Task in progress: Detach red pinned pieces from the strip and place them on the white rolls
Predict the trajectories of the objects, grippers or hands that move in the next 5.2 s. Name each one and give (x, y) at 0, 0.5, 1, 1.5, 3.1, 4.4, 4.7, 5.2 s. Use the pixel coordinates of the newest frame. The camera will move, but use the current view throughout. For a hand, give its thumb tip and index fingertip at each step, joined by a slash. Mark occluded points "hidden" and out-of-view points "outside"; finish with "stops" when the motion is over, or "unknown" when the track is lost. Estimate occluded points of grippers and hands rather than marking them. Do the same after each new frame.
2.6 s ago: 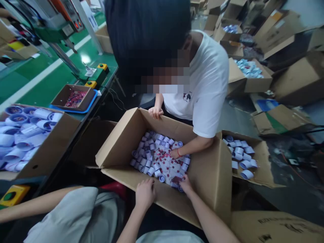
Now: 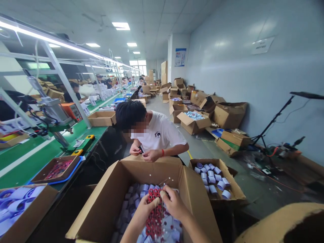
red circuit board strip with wired pins: (154, 211) (152, 211) (152, 210) (157, 209) (160, 199) (161, 199) (161, 197) (159, 194)
left hand: (161, 198)/(161, 196) (161, 199)/(160, 199) (158, 199)/(159, 195) (163, 197)/(163, 197) (165, 188)/(164, 188) (168, 191)/(164, 189) (167, 190)/(164, 189) (166, 189)/(164, 188)
right hand: (161, 191)/(162, 198) (160, 193)/(161, 202) (159, 196)/(158, 203) (164, 200)/(168, 207) (169, 197)/(168, 205) (171, 215)/(167, 217) (173, 217)/(164, 212) (173, 212)/(165, 208)

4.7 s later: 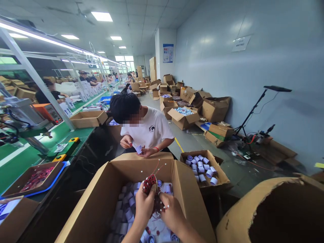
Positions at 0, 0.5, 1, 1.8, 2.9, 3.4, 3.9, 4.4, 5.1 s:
red circuit board strip with wired pins: (152, 192) (151, 189) (151, 194) (146, 199) (142, 203) (153, 198) (149, 197) (149, 196) (152, 187)
thin white edge strip: hidden hidden (156, 189) (176, 208) hidden hidden hidden hidden hidden
left hand: (157, 185)/(154, 184) (157, 184)/(154, 183) (154, 183)/(152, 183) (153, 190)/(150, 189) (147, 193)/(149, 190) (153, 184)/(157, 185) (151, 185)/(152, 185) (149, 185)/(153, 185) (150, 182)/(154, 178)
right hand: (165, 209)/(156, 206) (165, 205)/(157, 202) (163, 207)/(158, 210) (182, 213)/(182, 216) unknown

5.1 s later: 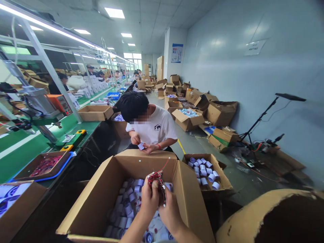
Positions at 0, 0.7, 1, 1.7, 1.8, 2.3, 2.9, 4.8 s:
red circuit board strip with wired pins: (157, 185) (158, 183) (156, 189) (162, 198) (161, 199) (156, 200) (152, 197) (157, 195)
left hand: (156, 179)/(159, 175) (163, 175)/(164, 172) (163, 183)/(158, 183) (164, 189)/(165, 184) (165, 190)/(165, 185) (164, 195)/(161, 184) (160, 191)/(157, 193) (164, 197)/(163, 195)
right hand: (157, 193)/(151, 189) (155, 188)/(152, 185) (164, 195)/(162, 189) (166, 171)/(165, 171) (164, 172)/(165, 172) (160, 174)/(157, 174) (153, 182)/(151, 183) (160, 181)/(158, 182)

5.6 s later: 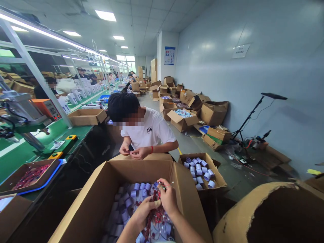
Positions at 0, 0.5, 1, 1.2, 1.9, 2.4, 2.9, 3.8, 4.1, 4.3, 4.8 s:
red circuit board strip with wired pins: (157, 202) (154, 201) (153, 200) (151, 205) (151, 198) (155, 200) (157, 198) (158, 201) (156, 202) (154, 196) (153, 197)
left hand: (163, 201)/(163, 202) (159, 199)/(156, 199) (160, 196)/(159, 196) (160, 200)/(159, 195) (157, 199)/(154, 192) (160, 205)/(159, 197) (164, 204)/(161, 204) (163, 197)/(163, 204) (160, 198)/(160, 206) (158, 198)/(157, 193) (153, 203)/(150, 187)
right hand: (159, 183)/(156, 183) (158, 182)/(156, 183) (156, 189)/(152, 187) (163, 184)/(160, 180) (155, 196)/(151, 194) (159, 195)/(156, 193) (159, 191)/(158, 192) (160, 196)/(155, 192) (159, 196)/(155, 194) (163, 192)/(160, 189) (159, 197)/(158, 200)

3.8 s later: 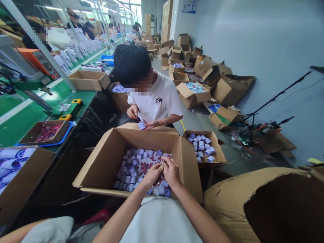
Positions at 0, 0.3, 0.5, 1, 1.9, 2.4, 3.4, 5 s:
left hand: (167, 165)/(166, 170) (164, 165)/(163, 170) (161, 165)/(161, 160) (157, 168)/(155, 155) (159, 164)/(162, 161) (157, 164)/(163, 160) (154, 193)/(157, 193) (221, 203)/(213, 187)
right hand: (164, 163)/(159, 160) (163, 163)/(159, 161) (167, 160)/(164, 157) (163, 163)/(161, 166) (159, 167)/(158, 169) (160, 165)/(158, 167) (179, 192)/(176, 192) unknown

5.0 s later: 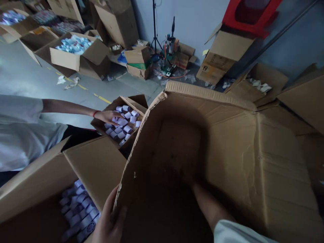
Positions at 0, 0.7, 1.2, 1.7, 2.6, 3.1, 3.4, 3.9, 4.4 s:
red circuit board strip with wired pins: hidden hidden (182, 165) (161, 205) (158, 197) (157, 191) (152, 189) (138, 193) (132, 198)
thin white edge strip: hidden hidden hidden hidden hidden hidden hidden (146, 192) (159, 181)
left hand: (122, 205)/(119, 187) (128, 197)/(123, 179) (124, 196)/(123, 179) (172, 201)/(171, 178) (168, 184)/(167, 172) (164, 177)/(164, 171) (156, 173)/(155, 165) (138, 176)/(142, 166) (126, 186)/(131, 170)

